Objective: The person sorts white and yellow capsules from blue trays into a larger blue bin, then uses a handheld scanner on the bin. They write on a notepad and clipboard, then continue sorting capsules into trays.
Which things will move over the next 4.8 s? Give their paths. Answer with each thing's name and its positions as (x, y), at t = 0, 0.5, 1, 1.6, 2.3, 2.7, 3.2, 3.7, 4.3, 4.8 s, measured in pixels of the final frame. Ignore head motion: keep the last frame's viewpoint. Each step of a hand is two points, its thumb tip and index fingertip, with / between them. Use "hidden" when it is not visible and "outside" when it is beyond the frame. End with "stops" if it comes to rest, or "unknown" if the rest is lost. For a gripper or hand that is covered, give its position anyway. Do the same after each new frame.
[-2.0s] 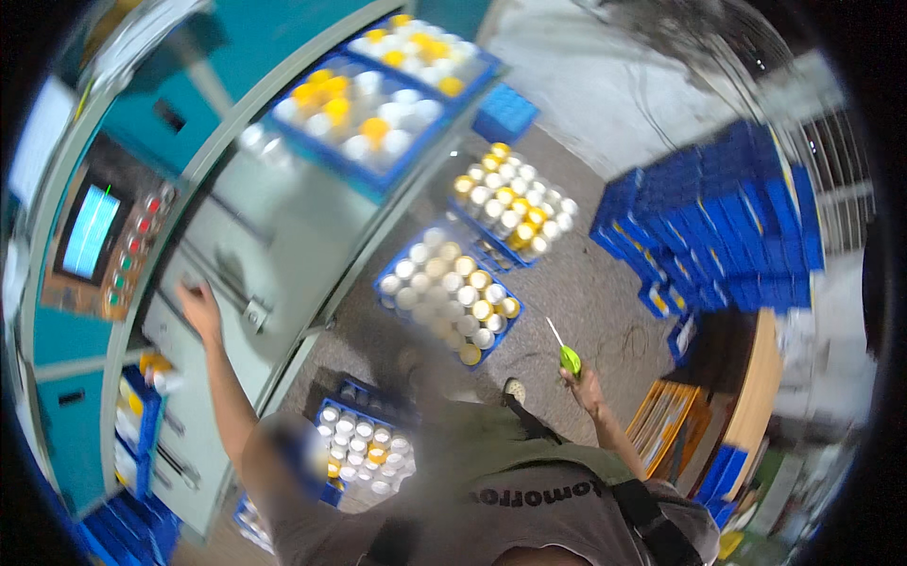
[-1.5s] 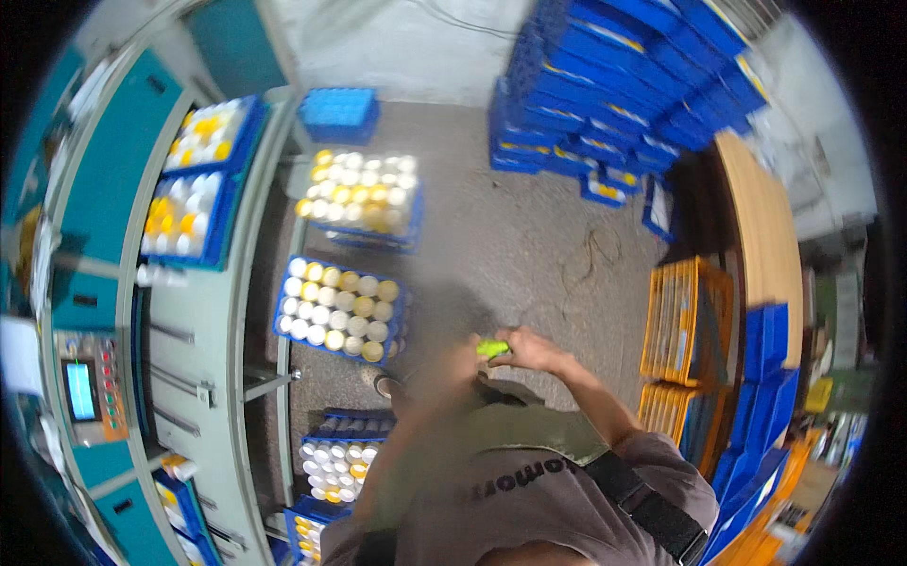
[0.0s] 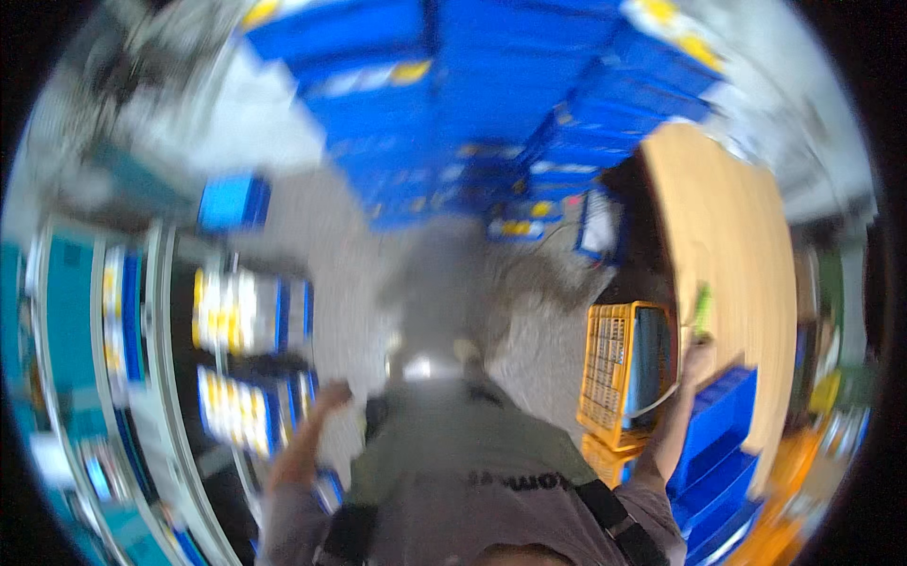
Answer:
light green paper slip: hidden hidden hidden outside (201, 535) (179, 530) (175, 531) (182, 536) (197, 551) (187, 552)
dark red pen: hidden hidden hidden (230, 530) (189, 522) (172, 522) (166, 522) (172, 525) (165, 522) (164, 531)
left hand: (356, 400)/(358, 395) (430, 458)/(430, 447) (428, 500)/(423, 490) outside (201, 533)/(198, 533) (177, 525)/(171, 522) (171, 525)/(168, 523) (178, 533)/(175, 530) (184, 546)/(182, 537) (178, 557)/(171, 537)

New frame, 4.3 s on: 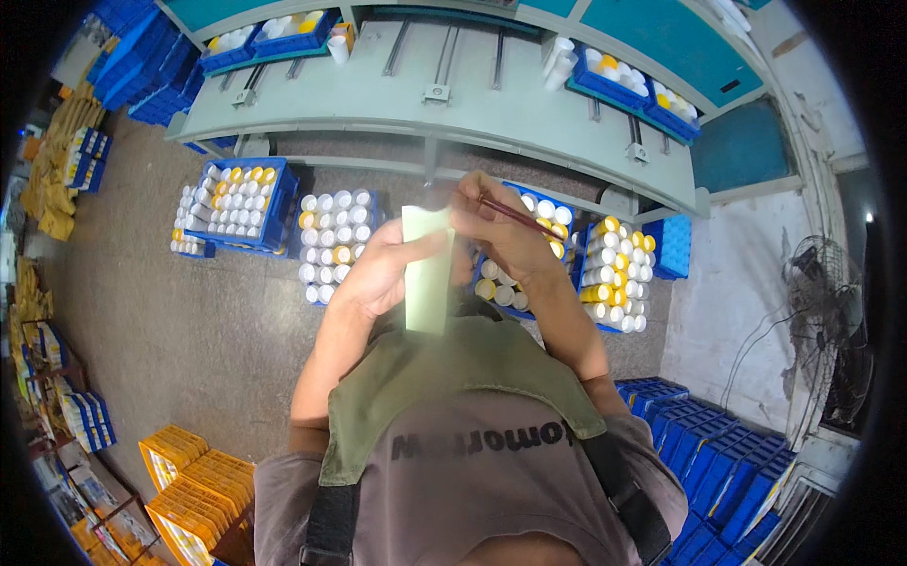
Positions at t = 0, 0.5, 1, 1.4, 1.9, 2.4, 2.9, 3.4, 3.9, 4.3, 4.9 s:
light green paper slip: (427, 269) (423, 235) (414, 235) (419, 233) (421, 232) (424, 228) (409, 217) (397, 202) (375, 190) (388, 113) (407, 29)
dark red pen: (519, 218) (540, 255) (520, 241) (529, 247) (533, 247) (539, 237) (524, 227) (459, 172) (430, 152) (429, 105) (419, 45)
left hand: (441, 229)/(456, 225) (399, 183)/(455, 184) (400, 182)/(456, 185) (404, 181)/(462, 186) (399, 181)/(459, 189) (408, 173)/(467, 179) (383, 161)/(440, 159) (369, 141)/(414, 144) (347, 127)/(393, 130) (346, 82)/(392, 75) (380, 3)/(413, 13)
right hand: (450, 215)/(468, 199) (444, 235)/(441, 233) (424, 228)/(443, 233) (427, 225)/(450, 230) (431, 220)/(451, 221) (440, 210)/(459, 217) (432, 189)/(450, 202) (384, 163)/(402, 165) (365, 147)/(381, 146) (374, 99)/(388, 100) (440, 24)/(445, 31)

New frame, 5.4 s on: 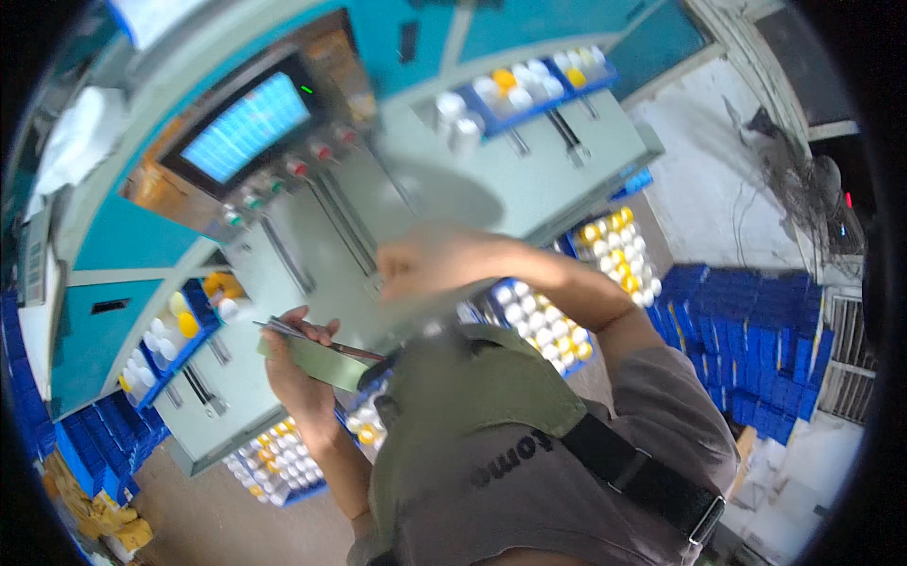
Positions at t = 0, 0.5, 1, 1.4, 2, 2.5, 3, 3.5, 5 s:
light green paper slip: (315, 359) (162, 125) (154, 66) (173, 60) (206, 61) (198, 63) (200, 56) (204, 56) (313, 196)
dark red pen: (333, 345) (213, 108) (185, 60) (208, 47) (206, 49) (200, 48) (200, 47) (204, 45) hidden
left hand: (263, 329)/(300, 309) (131, 90)/(167, 81) (134, 22)/(160, 21) (135, 33)/(162, 26) (212, 9)/(234, 34) outside/(235, 20) outside/(234, 19) outside/(237, 22) (253, 144)/(328, 160)
right hand: (385, 301)/(396, 280) outside outside outside outside outside (172, 3)/outside (173, 0)/outside (314, 167)/(293, 135)

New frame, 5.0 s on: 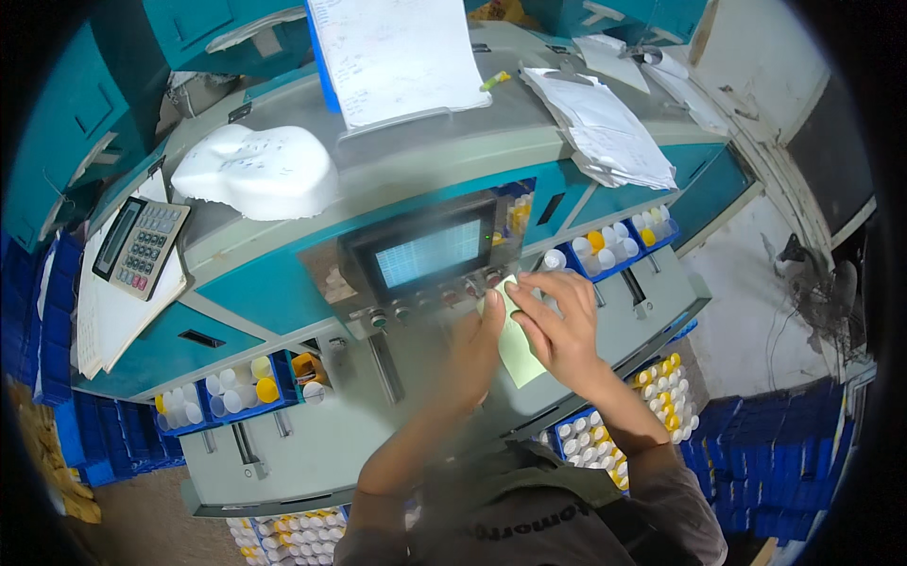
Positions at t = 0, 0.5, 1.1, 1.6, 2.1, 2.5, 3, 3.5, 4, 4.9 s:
light green paper slip: (517, 337) (605, 430) (699, 517) (722, 521) (729, 507) (735, 482) (732, 415) (688, 348) (684, 351) (676, 354)
pink paper slip: hidden (590, 366) (629, 457) (641, 494) (688, 523) (709, 481) (698, 427) (651, 387) (659, 386) (699, 423)
dark red pen: hidden hidden hidden hidden hidden hidden hidden (652, 356) (659, 362) (687, 417)
left hand: (485, 284)/(521, 309) (575, 366)/(601, 373) (686, 466)/(685, 470) (661, 447)/(653, 457) (704, 505)/(699, 505) (716, 484)/(712, 481) (703, 422)/(699, 422) (658, 367)/(655, 364) (663, 371)/(663, 366) (693, 418)/(693, 415)
right hand: (516, 314)/(516, 288) (596, 386)/(599, 375) (697, 500)/(709, 484) (703, 518)/(715, 511) (729, 505)/(735, 491) (730, 479)/(725, 472) (735, 412)/(731, 409) (689, 350)/(683, 348) (668, 362)/(662, 360) (716, 396)/(711, 395)

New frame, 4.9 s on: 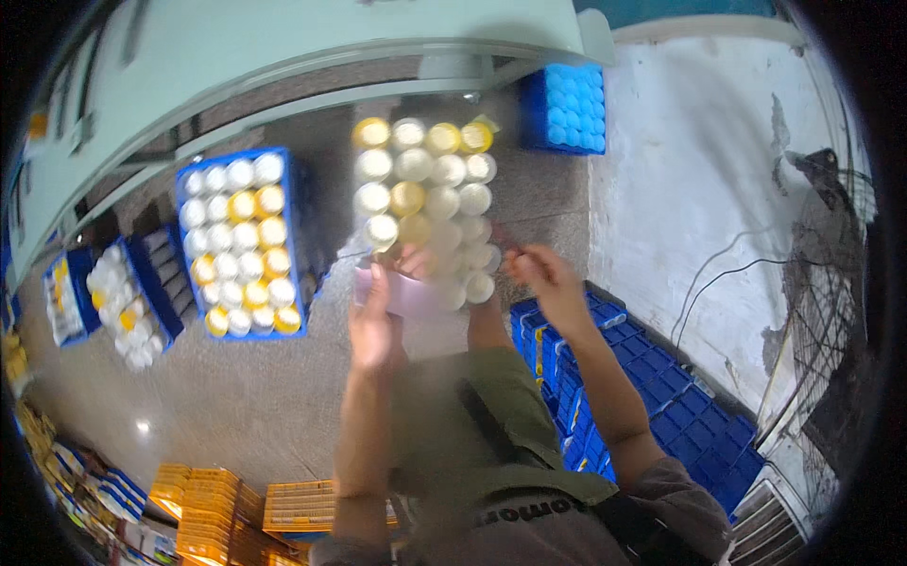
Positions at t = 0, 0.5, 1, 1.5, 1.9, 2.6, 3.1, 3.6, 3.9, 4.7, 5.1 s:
pink paper slip: (400, 293) (386, 486) hidden hidden hidden hidden hidden hidden hidden hidden hidden
stack of blue trays with cups of capsules: (425, 205) (425, 205) (425, 205) (425, 205) (425, 205) (425, 205) (425, 205) (415, 259) (411, 260) (340, 364) (281, 402)
left hand: (376, 266)/(398, 258) (396, 499)/(394, 485) (421, 437)/(414, 432) (354, 470)/(345, 465) (362, 497)/(360, 476) (350, 526)/(344, 511) (347, 281)/(342, 272) (375, 274)/(376, 261) (374, 267)/(371, 253) (330, 370)/(331, 345) (288, 400)/(296, 382)

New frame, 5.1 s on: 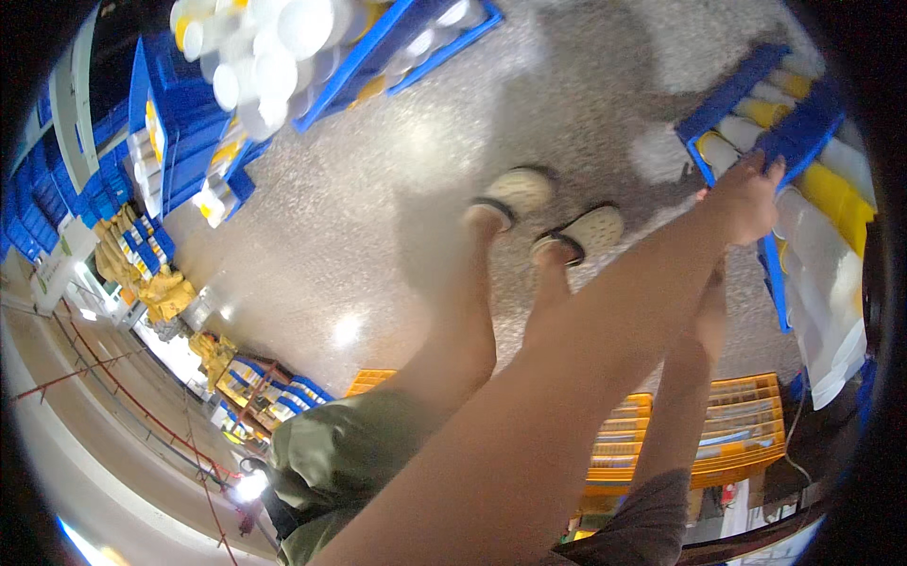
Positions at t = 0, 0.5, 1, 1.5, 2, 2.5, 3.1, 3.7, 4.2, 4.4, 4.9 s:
stack of blue trays with cups of capsules: (801, 191) (522, 303) (351, 367) (309, 378) (303, 383) (300, 370) (279, 394) (297, 383) (295, 384) (293, 377) (290, 374)
left hand: (767, 206)/(775, 160) (563, 292)/(591, 254) (402, 321)/(417, 296) (329, 329)/(337, 313) (306, 347)/(308, 338) (314, 366)/(309, 353) (301, 372)/(299, 361) (289, 368)/(291, 362) (282, 372)/(285, 367) stops
right hand: (741, 213)/(746, 207) (571, 283)/(576, 275) (454, 276)/(455, 271) (397, 294)/(400, 294) (368, 315)/(370, 313) (362, 340)/(363, 336) (339, 354)/(342, 350) (324, 350)/(328, 346) (310, 363)/(315, 360) (308, 356)/(311, 353) (302, 357)/(305, 354)

